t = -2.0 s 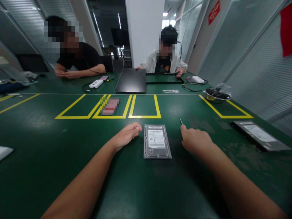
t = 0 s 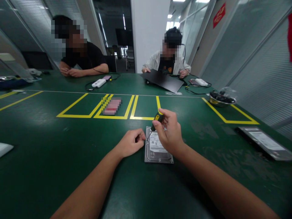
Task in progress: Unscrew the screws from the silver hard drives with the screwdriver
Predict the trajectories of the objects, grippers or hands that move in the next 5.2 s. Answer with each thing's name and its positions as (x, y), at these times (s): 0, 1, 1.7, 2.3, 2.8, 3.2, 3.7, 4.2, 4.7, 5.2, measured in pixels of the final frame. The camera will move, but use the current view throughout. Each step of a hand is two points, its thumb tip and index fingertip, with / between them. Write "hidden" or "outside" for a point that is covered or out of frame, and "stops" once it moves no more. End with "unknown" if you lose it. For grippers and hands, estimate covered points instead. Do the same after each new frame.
black and yellow screwdriver: (154, 126) (151, 125) (150, 125) stops
right hand: (155, 124)/(159, 110) (150, 124)/(151, 112) (145, 124)/(146, 118) (143, 126)/(145, 118) (148, 123)/(143, 118) (148, 122)/(146, 115) (149, 122)/(145, 117) (149, 122)/(144, 117) (147, 124)/(144, 117) (143, 128)/(143, 118)

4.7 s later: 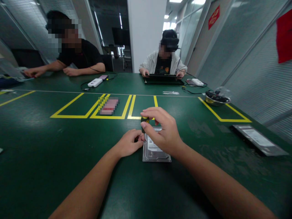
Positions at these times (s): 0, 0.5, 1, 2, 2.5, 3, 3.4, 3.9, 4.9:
right hand: (145, 123)/(141, 116) (141, 127)/(141, 117) (142, 126)/(141, 117) (141, 126)/(141, 117) (141, 128)/(142, 118) (140, 128)/(141, 118) (145, 126)/(142, 117) (149, 124)/(142, 115) (145, 124)/(141, 117)

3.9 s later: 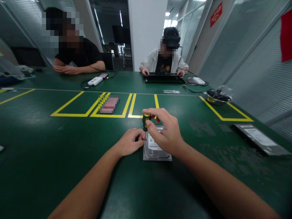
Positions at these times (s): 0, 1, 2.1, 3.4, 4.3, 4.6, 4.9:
right hand: (150, 122)/(143, 114) (146, 123)/(142, 115) (148, 123)/(142, 116) (148, 123)/(142, 115) (142, 127)/(142, 116) (147, 123)/(141, 115) (141, 127)/(141, 116)

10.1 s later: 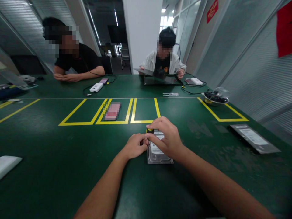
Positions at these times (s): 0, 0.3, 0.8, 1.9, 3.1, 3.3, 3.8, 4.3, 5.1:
right hand: (147, 135)/(147, 129) (151, 133)/(147, 127) (150, 133)/(147, 127) (148, 135)/(146, 127) (149, 133)/(146, 127) (150, 133)/(145, 126) (149, 133)/(147, 128) (153, 132)/(148, 127) (152, 131)/(146, 127)

